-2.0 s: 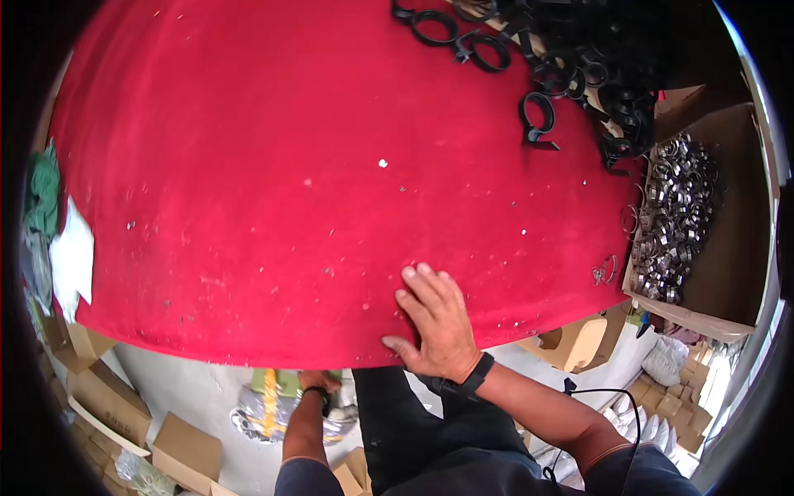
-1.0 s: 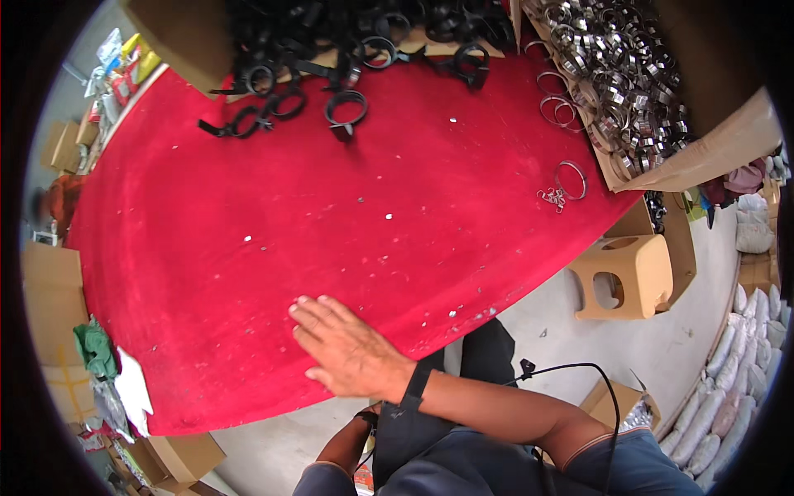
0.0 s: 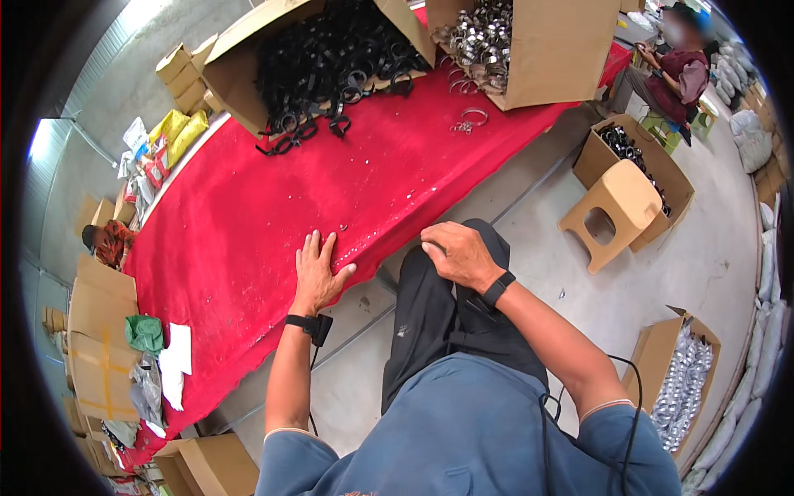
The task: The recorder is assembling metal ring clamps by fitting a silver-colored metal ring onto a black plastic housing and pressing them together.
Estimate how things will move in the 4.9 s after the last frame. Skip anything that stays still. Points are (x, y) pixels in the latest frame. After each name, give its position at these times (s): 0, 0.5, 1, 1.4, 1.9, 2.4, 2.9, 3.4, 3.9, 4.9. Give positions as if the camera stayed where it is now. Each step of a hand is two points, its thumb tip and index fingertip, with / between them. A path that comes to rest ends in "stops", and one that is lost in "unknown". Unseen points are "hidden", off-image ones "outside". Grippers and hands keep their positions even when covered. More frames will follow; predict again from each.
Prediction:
black plastic ring housing with tab: (339, 125) (339, 125) (338, 121) (329, 134) (332, 168) (338, 176) stops
silver metal ring: (475, 118) (475, 118) (460, 112) (447, 107) (387, 171) stops
bunch of black plastic housings: (333, 64) (333, 64) (333, 64) (333, 64) (333, 64) (333, 64) (337, 73) (344, 82) (332, 94) (325, 118)
right hand: (428, 245)/(427, 238) (474, 162)/(481, 142) (461, 130)/(467, 116) (442, 114)/(453, 96) (387, 187)/(390, 161) (388, 117)/(389, 91) (368, 21)/(383, 7) (375, 53)/(366, 42) (368, 63)/(361, 61) (371, 72)/(362, 51)

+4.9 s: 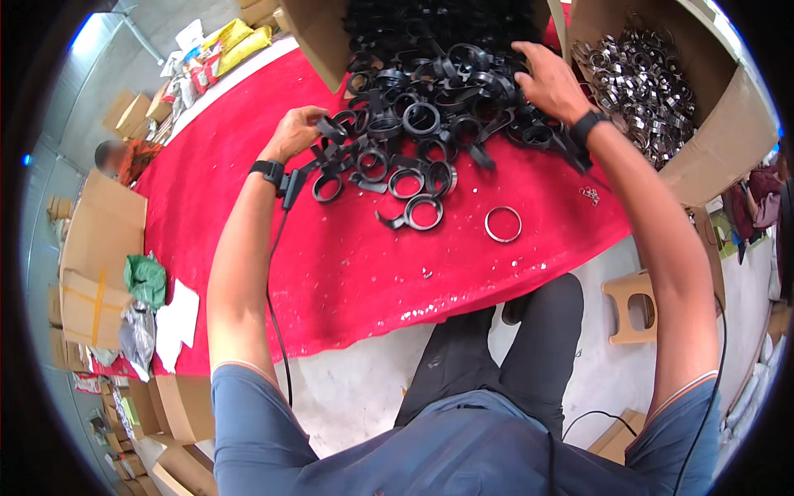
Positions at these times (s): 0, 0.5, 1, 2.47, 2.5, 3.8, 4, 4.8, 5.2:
silver metal ring: (502, 224) (501, 241) (476, 294) (491, 338) (497, 331) (479, 300) (475, 301) (474, 312) (473, 318)
black plastic ring housing with tab: (328, 187) (331, 185) hidden (383, 232) (385, 233) (421, 296) (419, 298) (426, 304) (443, 312)
bunch of black plastic housings: (434, 109) (441, 132) stops
left hand: (325, 123)/(326, 112) (371, 197)/(369, 181) (411, 191)/(395, 160) (396, 259)/(396, 215) (397, 258)/(396, 214) (388, 303)/(415, 263) (384, 307)/(411, 266) (397, 325)/(413, 274) (445, 356)/(422, 274)
right hand: (516, 79)/(513, 46) (494, 241)/(499, 205) (477, 279)/(487, 271) (503, 330)/(477, 303) (516, 321)/(487, 294) (509, 310)/(486, 257) (499, 310)/(479, 259) (501, 340)/(488, 270) (490, 343)/(482, 270)

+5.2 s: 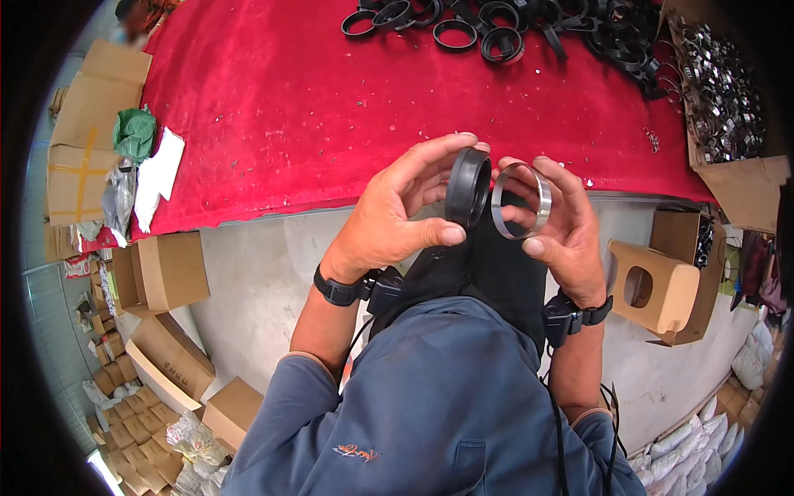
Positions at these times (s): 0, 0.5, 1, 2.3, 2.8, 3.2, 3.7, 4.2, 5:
silver metal ring: (521, 201) (504, 197) (516, 194) (519, 212) (505, 218) (485, 225) (479, 229) (483, 177) (451, 189)
black plastic ring housing with tab: (468, 190) (482, 196) (456, 194) (432, 210) (448, 212) (466, 223) (465, 227) (474, 172) (451, 184)
left hand: (472, 242)/(464, 129) (477, 247)/(483, 152) (458, 238)/(454, 148) (423, 261)/(433, 154) (443, 267)/(443, 159) (457, 276)/(464, 173) (451, 274)/(466, 180) (477, 226)/(462, 150) (457, 199)/(430, 189)
right hand: (530, 244)/(537, 150) (494, 241)/(508, 159) (518, 232)/(536, 154) (532, 261)/(537, 160) (489, 277)/(520, 180) (466, 271)/(490, 193) (461, 269)/(483, 200) (475, 205)/(501, 145) (489, 124)/(476, 169)

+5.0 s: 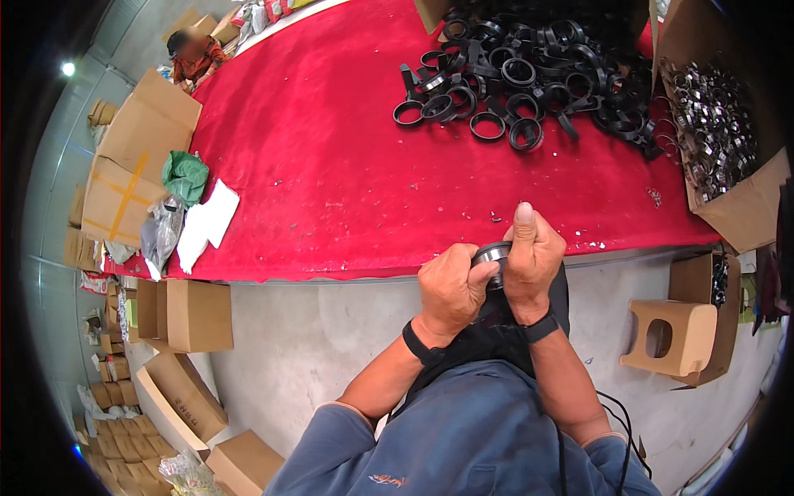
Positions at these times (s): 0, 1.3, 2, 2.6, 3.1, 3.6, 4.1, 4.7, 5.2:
silver metal ring: (493, 257) (355, 159) (355, 159) (355, 159) (355, 159) (359, 155) (460, 166) stops
black plastic ring housing with tab: (493, 253) (354, 159) (354, 159) (354, 159) (354, 159) (359, 154) (460, 167) stops
black housing with silver band: hidden (517, 131) (419, 135) (326, 208) (228, 170) (236, 113) stops
black plastic ring housing with tab: hidden hidden hidden hidden hidden (437, 108) (443, 107) (397, 120) (383, 142)
left hand: (500, 262)/(476, 257) (525, 155)/(530, 104) (398, 141)/(416, 115) (295, 213)/(311, 210) (206, 182)/(214, 184) (374, 166)/(357, 144) (449, 114)/(424, 103) (396, 116)/(403, 110) (391, 154)/(381, 127)
right hand: (521, 204)/(511, 240) (599, 200)/(602, 200) (601, 200)/(604, 200) (604, 197)/(608, 194) (601, 199)/(604, 196) (601, 202)/(604, 200) (602, 206)/(605, 204) (671, 172)/(678, 162) (662, 142)/(669, 140)

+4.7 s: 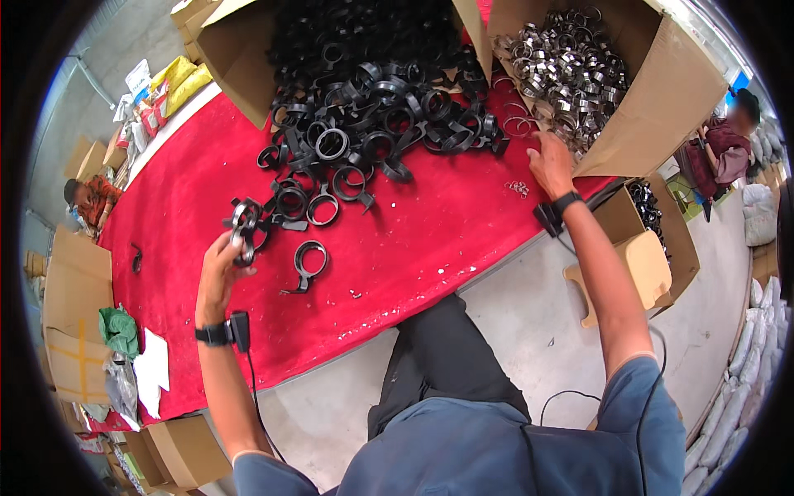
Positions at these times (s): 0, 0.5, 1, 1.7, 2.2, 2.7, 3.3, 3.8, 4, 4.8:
black plastic ring housing with tab: (244, 242) (244, 264) (262, 276) (260, 272) (261, 278) (259, 268) (308, 237) (288, 213) (287, 207) (315, 299)
silver metal ring: hidden hidden hidden (513, 93) (468, 115) (419, 200) (427, 194) (448, 224) (448, 213) (386, 284)
stacked silver metal rings: hidden hidden hidden hidden (456, 124) (411, 211) (385, 246) stops
left hand: (239, 242)/(247, 230) (252, 274)/(238, 250) (275, 276)/(272, 254) (266, 279)/(260, 256) (257, 274)/(259, 257) (258, 265)/(256, 244) (322, 255)/(302, 215) (268, 196)/(297, 212) (257, 195)/(298, 202) (279, 314)/(301, 256)
right hand: (532, 150)/(536, 136) (513, 125)/(521, 117) (610, 103)/(628, 130) (512, 106)/(522, 103) (479, 114)/(467, 123) (431, 196)/(414, 204) (420, 209)/(422, 195) (446, 238)/(448, 201) (443, 223)/(447, 188) (421, 260)/(374, 235)

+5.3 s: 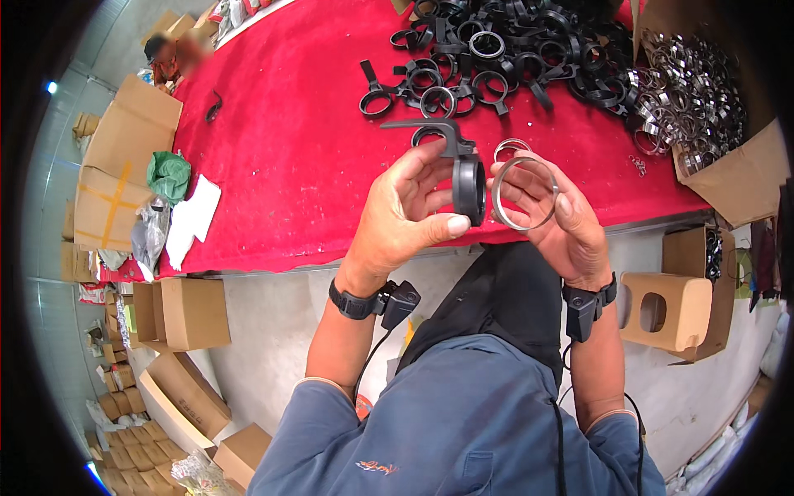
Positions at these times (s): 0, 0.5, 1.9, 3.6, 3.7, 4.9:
black plastic ring housing with tab: (468, 190) (474, 192) (482, 242) (342, 180) (328, 178) (258, 161)
silver metal ring: (525, 193) (510, 196) (488, 247) (342, 180) (328, 178) (258, 163)
left hand: (471, 223)/(456, 139) (484, 222)/(453, 143) (490, 263)/(510, 188) (345, 185)/(341, 172) (327, 180)/(326, 170) (444, 132)/(416, 116)
right hand: (566, 195)/(517, 151) (540, 189)/(506, 168) (567, 180)/(504, 165) (571, 167)/(550, 157) (574, 167)/(557, 159) (551, 166)/(555, 162)

